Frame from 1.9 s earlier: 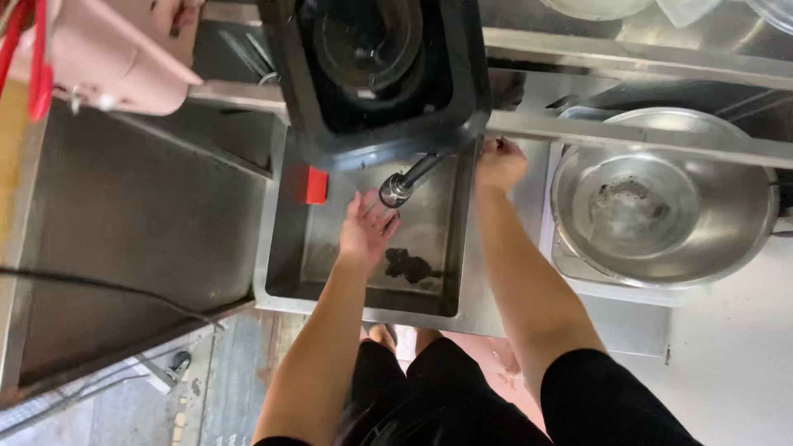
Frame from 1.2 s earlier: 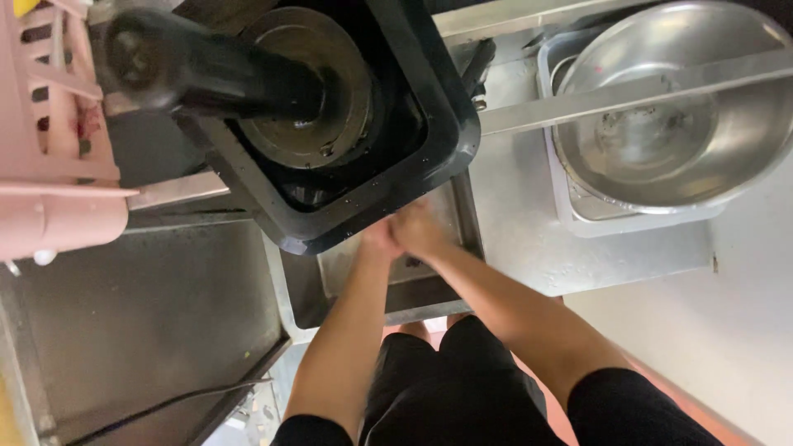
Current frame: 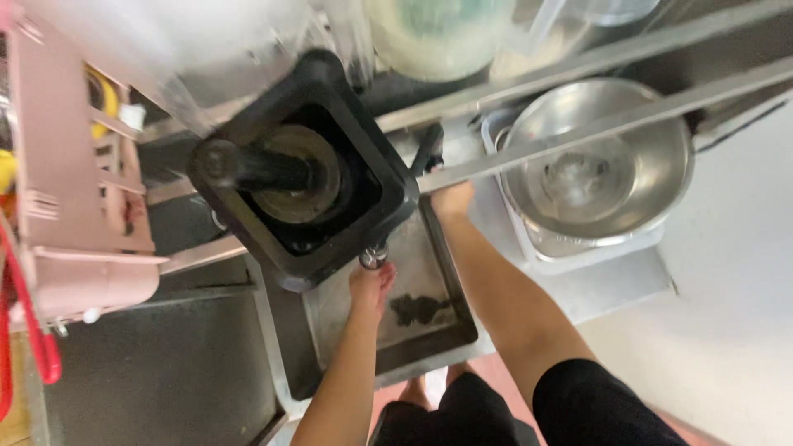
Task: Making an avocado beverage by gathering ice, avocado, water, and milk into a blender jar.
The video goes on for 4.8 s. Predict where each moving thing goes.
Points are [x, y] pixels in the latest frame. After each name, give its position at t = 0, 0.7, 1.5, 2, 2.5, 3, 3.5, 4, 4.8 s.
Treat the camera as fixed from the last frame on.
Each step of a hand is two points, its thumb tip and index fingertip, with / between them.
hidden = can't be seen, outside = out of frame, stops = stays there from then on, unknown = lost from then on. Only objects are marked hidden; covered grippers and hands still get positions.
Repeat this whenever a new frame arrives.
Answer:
black blender lid with tamper: [301, 173] [301, 173] [285, 294] outside outside outside outside outside hidden
clear blender jar: [235, 56] [235, 56] outside outside outside outside outside outside outside
faucet handle: [436, 167] [429, 198] [398, 333] hidden hidden hidden hidden hidden hidden
left hand: [381, 261]/[377, 251] [376, 326]/[372, 318] [340, 395]/[248, 402] unknown
right hand: [431, 165]/[436, 172] [407, 283]/[402, 273] outside/[278, 9] outside outside outside outside outside outside

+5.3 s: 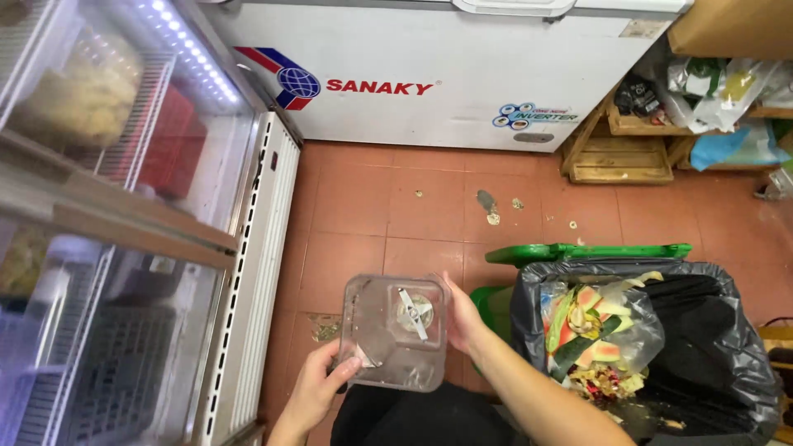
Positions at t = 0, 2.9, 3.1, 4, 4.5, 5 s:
plastic ice bag: hidden outside outside [395, 58] [378, 38] [424, 12]
right hand: [446, 272]/[415, 285] outside outside [408, 36]/[412, 40] [381, 10]/[386, 29] outside/[440, 1]

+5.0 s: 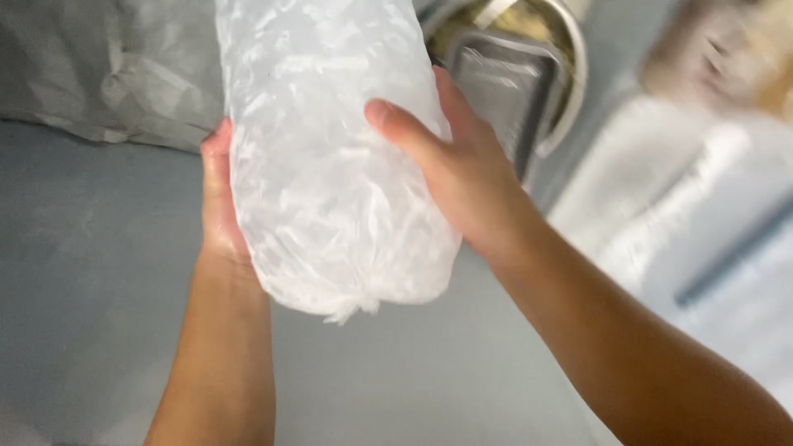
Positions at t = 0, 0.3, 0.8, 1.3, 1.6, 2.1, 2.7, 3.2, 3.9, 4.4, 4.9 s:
plastic ice bag: [335, 149] [519, 335] outside outside [481, 293] [474, 301] outside outside outside outside outside
left hand: [235, 125]/[291, 120] [402, 389]/[391, 275] unknown
right hand: [374, 127]/[403, 75] outside/[674, 398] outside outside [461, 337]/[454, 330] [468, 316]/[456, 296] outside outside outside outside outside

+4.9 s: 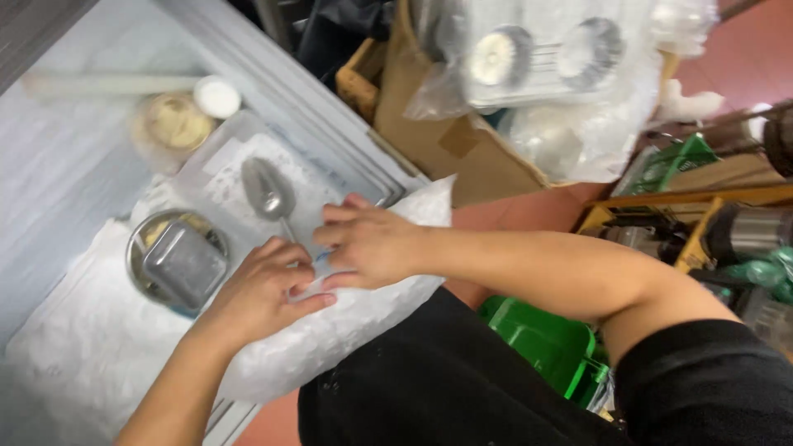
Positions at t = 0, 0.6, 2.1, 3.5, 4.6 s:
plastic ice bag: [347, 304] [327, 293] [295, 188] [228, 289] [209, 302]
left hand: [326, 305]/[307, 291] [262, 339]/[245, 330] [304, 205]/[328, 216] [269, 332]/[237, 324] [254, 329]/[228, 326]
right hand: [336, 292]/[350, 270] [401, 236]/[401, 212] [269, 156]/[289, 157] [265, 155]/[254, 149] [255, 152]/[254, 150]

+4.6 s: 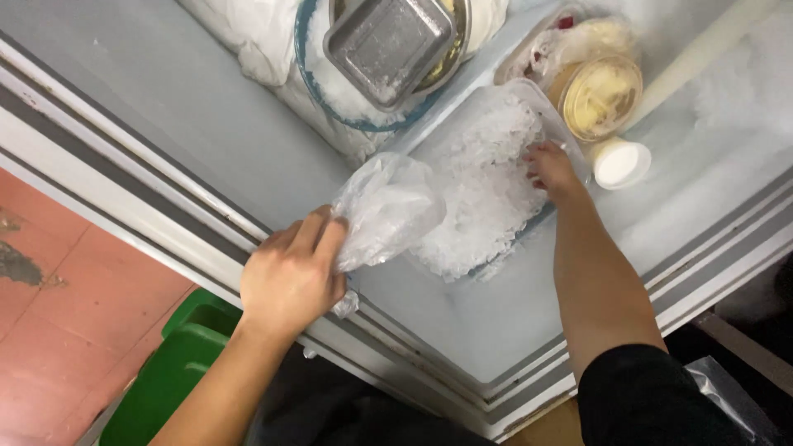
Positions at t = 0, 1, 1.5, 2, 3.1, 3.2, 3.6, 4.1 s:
clear blender jar: hidden hidden hidden hidden hidden outside [359, 98] [383, 127]
plastic ice bag: [384, 213] [330, 288] outside hidden hidden hidden hidden hidden
metal ice scoop: [497, 197] [497, 197] [497, 197] [497, 197] [497, 197] [497, 197] [507, 217] [530, 151]
left hand: [329, 264]/[338, 229] [317, 306]/[327, 290] outside outside unknown
right hand: [526, 163]/[526, 158] [304, 425]/[298, 373] outside outside [507, 256]/[502, 250] [551, 221]/[552, 216] [545, 184]/[544, 175] [552, 154]/[567, 154]

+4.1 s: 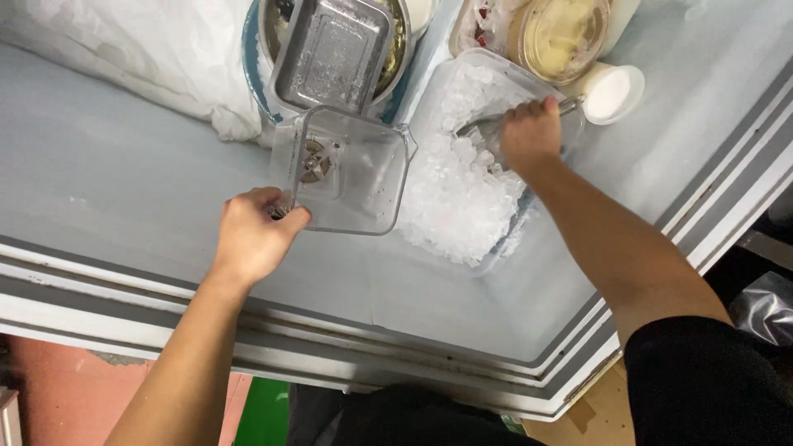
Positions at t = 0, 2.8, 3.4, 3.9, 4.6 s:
clear blender jar: [343, 171] outside outside outside outside
left hand: [301, 212]/[277, 196] outside outside outside outside

